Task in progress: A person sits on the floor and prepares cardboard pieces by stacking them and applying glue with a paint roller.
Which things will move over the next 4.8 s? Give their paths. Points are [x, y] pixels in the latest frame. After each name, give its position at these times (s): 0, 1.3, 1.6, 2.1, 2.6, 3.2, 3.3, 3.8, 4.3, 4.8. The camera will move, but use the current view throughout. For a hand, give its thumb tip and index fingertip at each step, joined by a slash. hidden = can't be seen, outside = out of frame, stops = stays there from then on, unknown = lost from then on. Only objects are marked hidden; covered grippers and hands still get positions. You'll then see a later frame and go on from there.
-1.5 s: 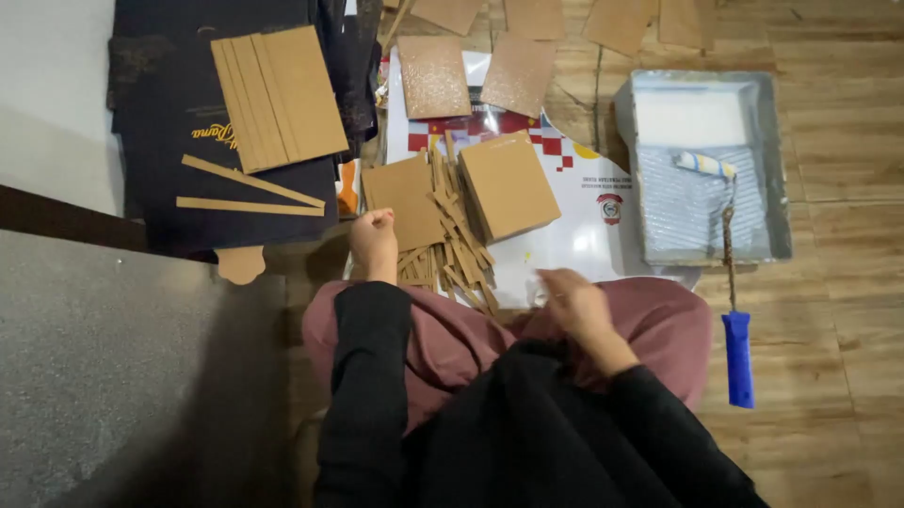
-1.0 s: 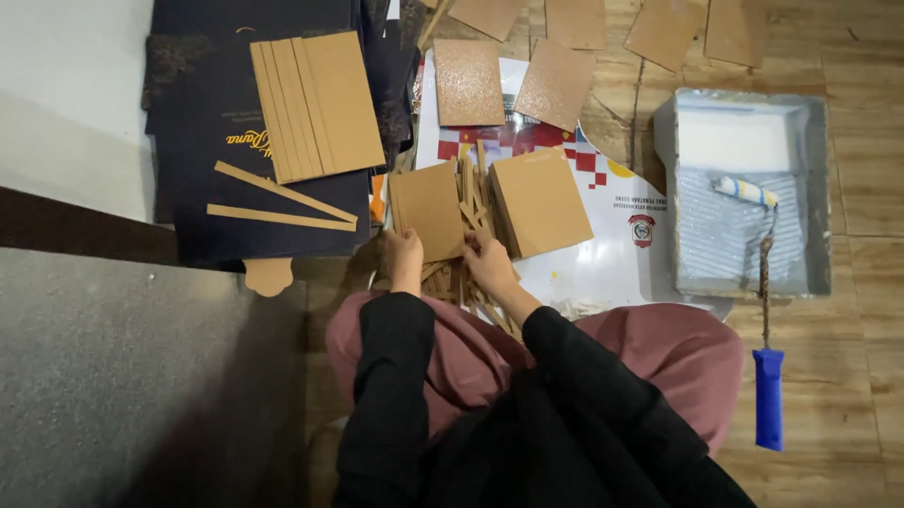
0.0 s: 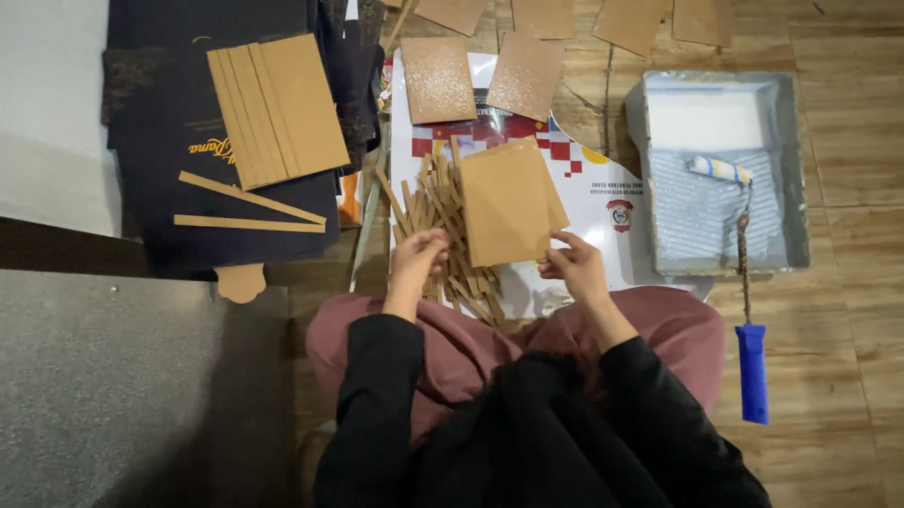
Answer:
left hand: [442, 244]/[440, 234] [484, 245]/[481, 221] [484, 245]/[481, 220] [484, 246]/[479, 217] [486, 246]/[485, 220] [484, 250]/[484, 225] [485, 251]/[485, 227] [486, 252]/[484, 227] [424, 212]/[423, 198] [400, 218]/[399, 220]
right hand: [552, 252]/[552, 235] [508, 249]/[503, 239] [508, 248]/[504, 236] [505, 261]/[508, 238] [504, 267]/[504, 246] [503, 264]/[501, 246] [504, 263]/[502, 245] [505, 263]/[503, 244] [528, 285]/[528, 266] [481, 323]/[474, 308]

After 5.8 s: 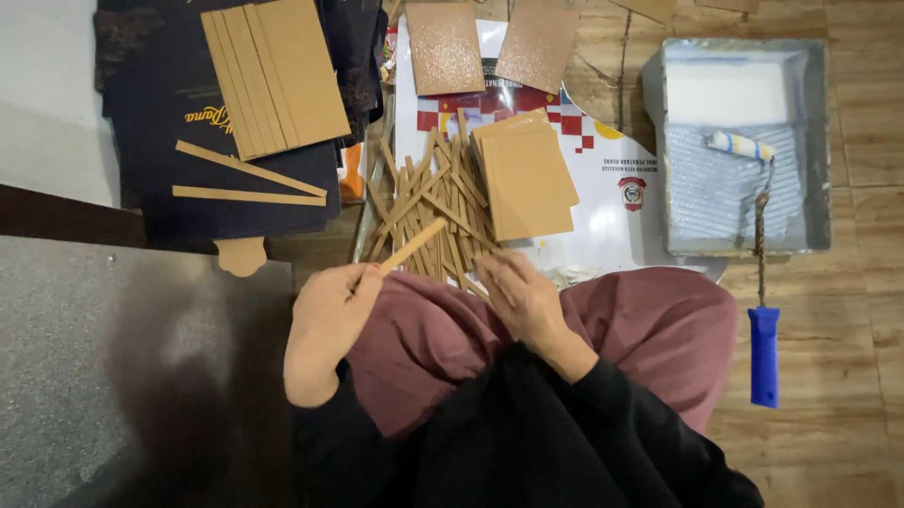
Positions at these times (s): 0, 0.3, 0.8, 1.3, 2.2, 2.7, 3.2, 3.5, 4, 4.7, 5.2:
thin cardboard strip: [410, 248] [470, 262] [519, 182] [499, 187] stops
left hand: [373, 271]/[388, 288] [437, 268]/[429, 310] [474, 202]/[471, 180] [482, 204]/[481, 180] [471, 196]/[468, 175] [437, 188]/[441, 185] [456, 208]/[446, 212] [453, 228]/[440, 234] [461, 201]/[465, 195] [451, 238]/[447, 246] [493, 240]/[498, 215]
right hand: [486, 278]/[480, 263] [503, 247]/[493, 245] [524, 208]/[530, 200] [520, 211]/[523, 197] [525, 206]/[522, 195] [555, 290]/[544, 282] [551, 292]/[542, 285] [552, 294]/[544, 287] [553, 294]/[544, 286] [542, 292]/[533, 284] [514, 265]/[512, 256]

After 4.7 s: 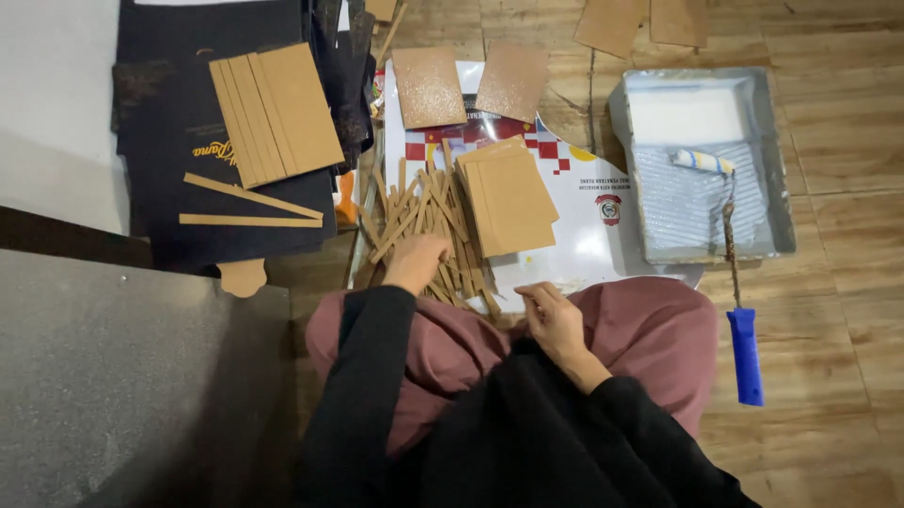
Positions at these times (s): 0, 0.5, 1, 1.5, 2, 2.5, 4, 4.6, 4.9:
thin cardboard strip: hidden [480, 256] [514, 202] [488, 207] stops
left hand: [438, 255]/[434, 263] [476, 251]/[479, 228] [458, 222]/[453, 195] [468, 225]/[465, 200] [466, 223]/[464, 198] [500, 237]/[457, 177] [496, 251]/[452, 191] [481, 235]/[421, 184] [482, 235]/[420, 185]
right hand: [525, 299]/[516, 292] [497, 274]/[495, 266] [517, 213]/[516, 201] [506, 209]/[506, 201] [501, 210]/[503, 203] [539, 197]/[522, 255] [537, 222]/[524, 282] [577, 198]/[553, 258] [565, 208]/[545, 268]

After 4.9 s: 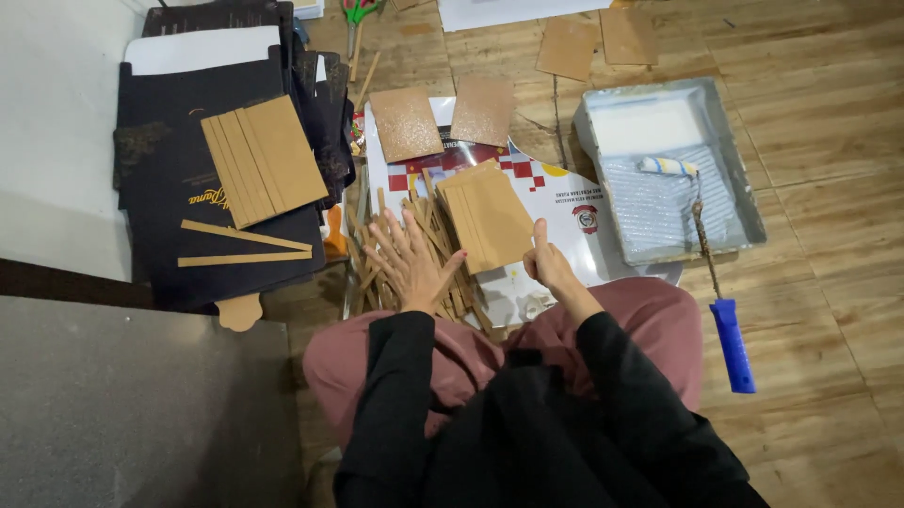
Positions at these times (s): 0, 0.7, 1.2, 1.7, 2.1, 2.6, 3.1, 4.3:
left hand: [467, 252]/[405, 211] [442, 247]/[395, 214] [391, 252]/[387, 262] [417, 114]/[446, 53] [394, 81]/[475, 2] [387, 90]/[464, 8] [375, 204]/[422, 140] [435, 244]/[439, 244]
right hand: [543, 220]/[532, 278] [488, 285]/[502, 317] [493, 334]/[502, 333] stops

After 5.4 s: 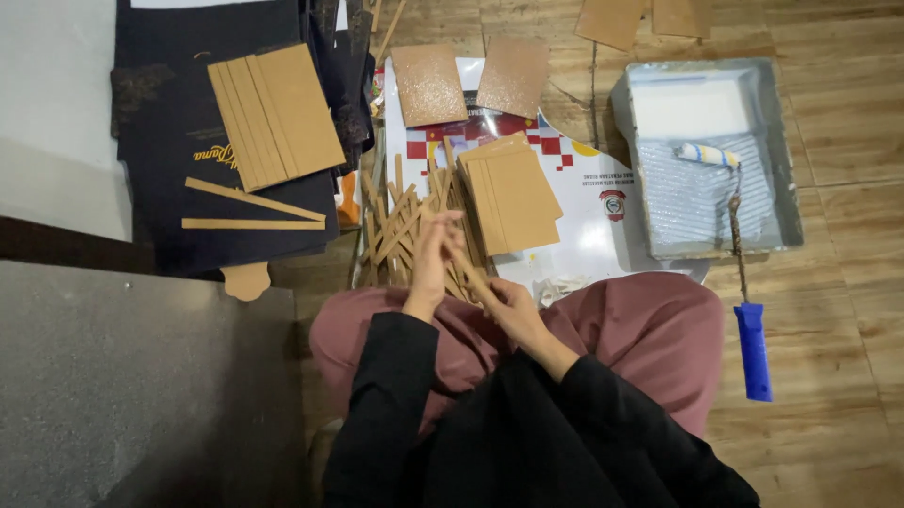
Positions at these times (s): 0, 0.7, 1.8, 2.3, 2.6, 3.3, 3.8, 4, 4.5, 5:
thin cardboard strip: [473, 275] [473, 243] [501, 202] stops
left hand: [439, 221]/[461, 213] [468, 215]/[481, 210] [474, 223]/[470, 196] [475, 225]/[471, 196] [476, 226]/[469, 197] [451, 240]/[431, 185] [562, 135]/outside [587, 105]/outside [445, 203]/[469, 152] [420, 240]/[433, 185]
right hand: [476, 288]/[473, 293] [480, 263]/[482, 264] [515, 219]/[518, 209] [512, 220]/[515, 211] [516, 213]/[517, 207] [591, 266]/[588, 259] [580, 273]/[578, 272] [579, 273]/[578, 273] [575, 281]/[575, 276] [576, 280]/[575, 276]

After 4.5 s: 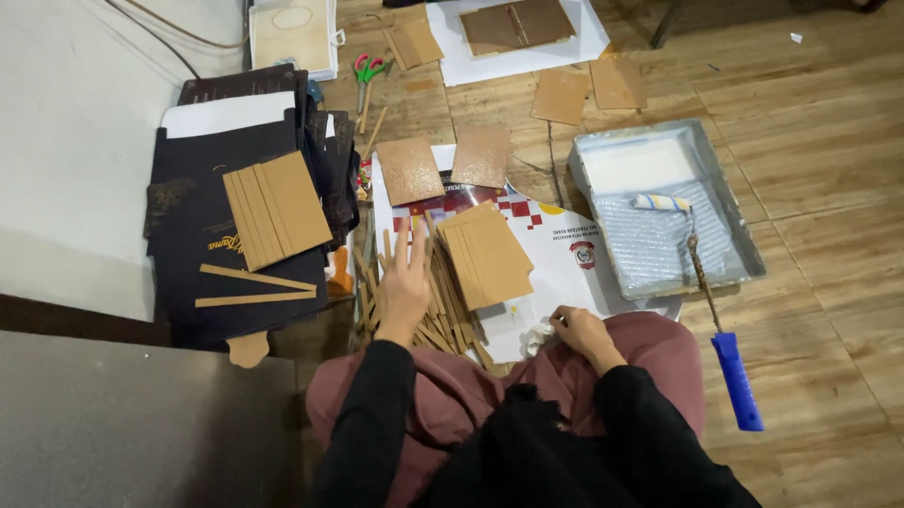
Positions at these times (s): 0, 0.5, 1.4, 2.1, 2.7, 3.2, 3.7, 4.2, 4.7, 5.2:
thin cardboard strip: hidden hidden hidden hidden hidden [458, 310] [478, 307] [473, 334] hidden hidden
left hand: [413, 259]/[425, 214] [400, 295]/[405, 245] [415, 300]/[402, 249] [404, 317]/[389, 293] [393, 267]/[389, 247] [425, 259]/[428, 235] [381, 274]/[375, 263] [394, 282]/[394, 289] [394, 261]/[393, 264] [412, 271]/[394, 265]
right hand: [554, 323]/[555, 320] [555, 323]/[555, 319] [553, 320]/[555, 319] [555, 318]/[557, 318] [552, 322]/[556, 320] [485, 319]/[457, 347] [498, 339]/[491, 339] [480, 347]/[479, 352] stops

